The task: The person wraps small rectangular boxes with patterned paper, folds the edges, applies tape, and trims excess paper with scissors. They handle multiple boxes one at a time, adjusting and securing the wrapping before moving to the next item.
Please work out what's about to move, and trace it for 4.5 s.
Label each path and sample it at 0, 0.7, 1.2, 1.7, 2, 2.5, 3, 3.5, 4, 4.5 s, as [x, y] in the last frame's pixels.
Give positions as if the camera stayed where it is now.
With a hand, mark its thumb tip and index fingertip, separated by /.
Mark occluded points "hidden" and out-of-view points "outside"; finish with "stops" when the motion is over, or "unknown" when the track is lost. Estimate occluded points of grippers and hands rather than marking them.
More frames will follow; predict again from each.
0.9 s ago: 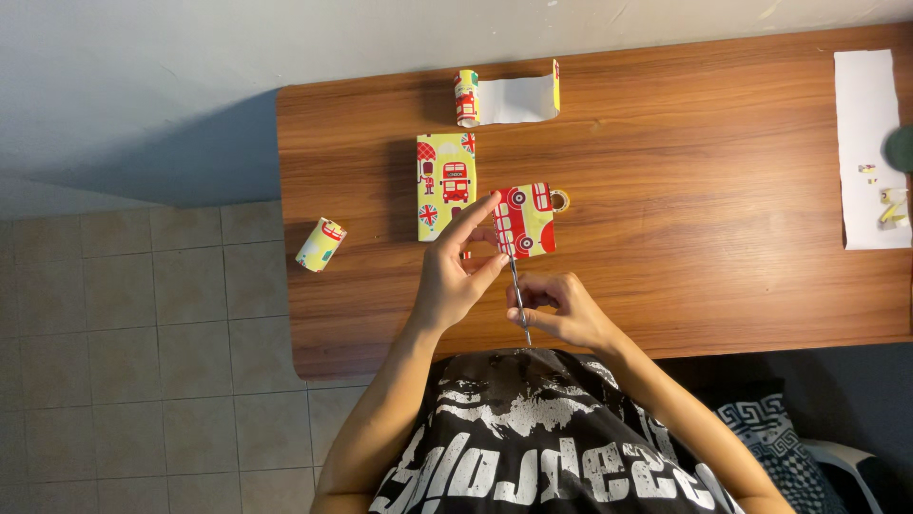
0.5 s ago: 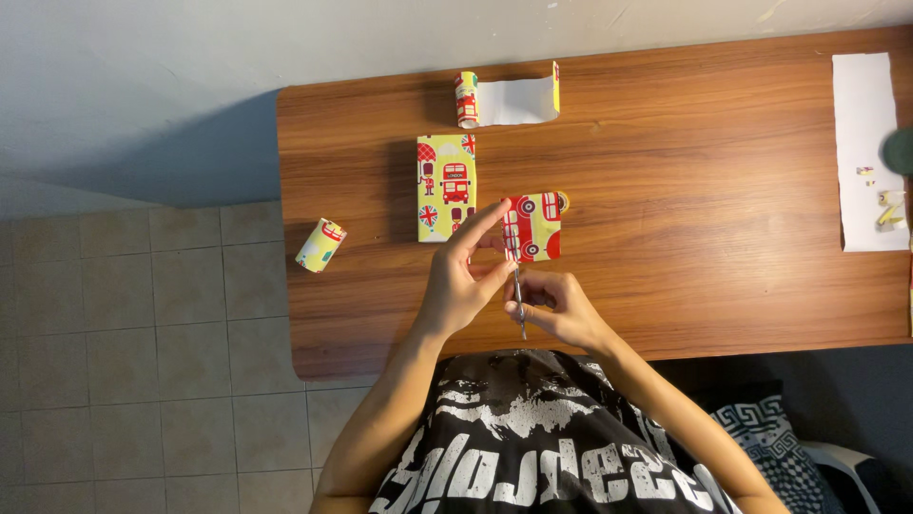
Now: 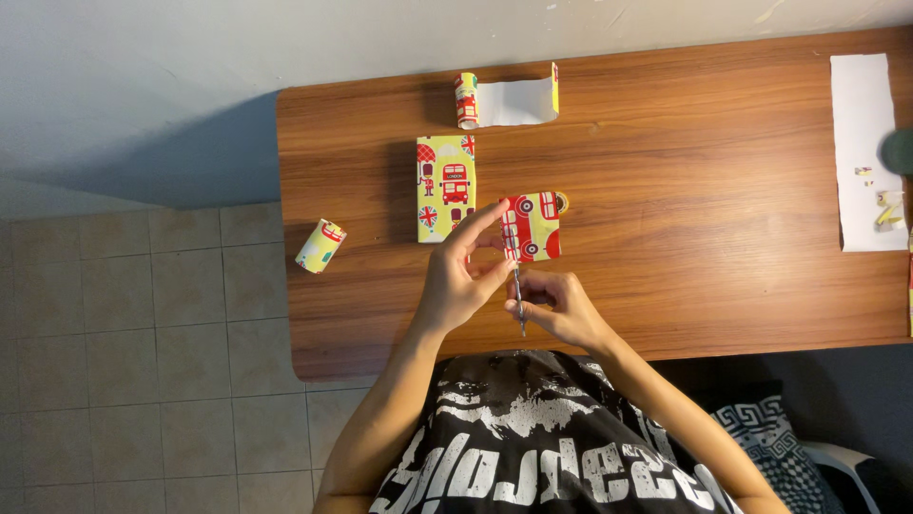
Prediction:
small metal scissors: [518, 283] [517, 290] [518, 289] [518, 289] [518, 282] [517, 278] [516, 284] [548, 279] [584, 209] [555, 212]
square piece of bus-patterned wrapping paper: [534, 227] [528, 238] [534, 245] [533, 245] [535, 246] [535, 250] [534, 253] [540, 236] [542, 238] [545, 247]
narrow strip of red and white wrapping paper: hidden hidden [505, 257] [498, 260] [497, 264] [500, 262] [511, 256] [464, 267] [477, 263] [477, 263]
left hand: [514, 263]/[506, 201] [496, 230]/[495, 231] [503, 234]/[502, 235] [501, 231]/[501, 232] [504, 231]/[501, 232] [504, 233]/[503, 234] [506, 240]/[506, 242] [462, 255]/[461, 253] [527, 225]/[512, 213] [535, 244]/[529, 204]
right hand: [509, 306]/[514, 305] [508, 309]/[516, 312] [509, 306]/[510, 305] [510, 305]/[514, 304] [508, 301]/[514, 294] [508, 298]/[510, 288] [509, 296]/[514, 301] [539, 294]/[540, 295] [558, 225]/[571, 233] [556, 236]/[563, 215]

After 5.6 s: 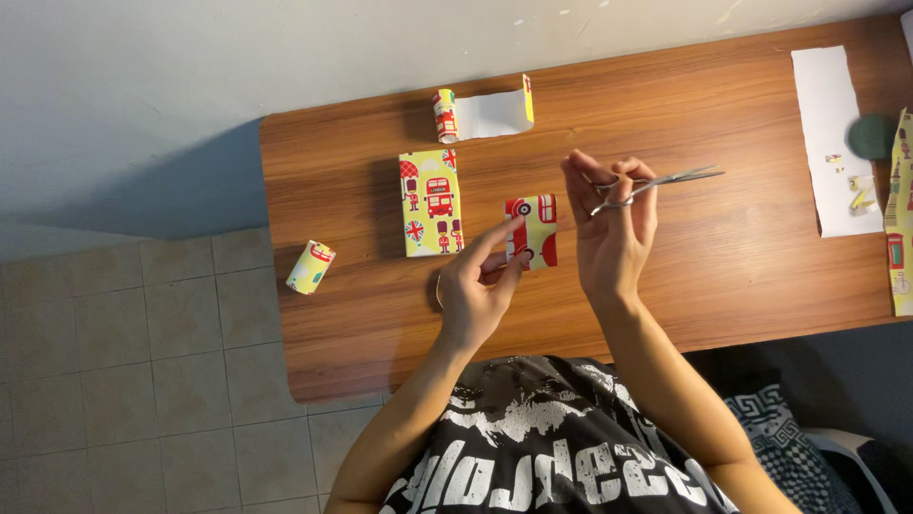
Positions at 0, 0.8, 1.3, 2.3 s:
small metal scissors: [653, 183] [613, 208] [610, 219] [535, 302]
square piece of bus-patterned wrapping paper: [532, 231] [546, 230] [543, 229] [491, 206]
left hand: [523, 258]/[518, 218] [525, 255]/[498, 202] [527, 258]/[519, 215] [484, 237]/[467, 188]
right hand: [625, 179]/[618, 166] [565, 210]/[587, 203] [559, 213]/[577, 190] [528, 328]/[521, 300]

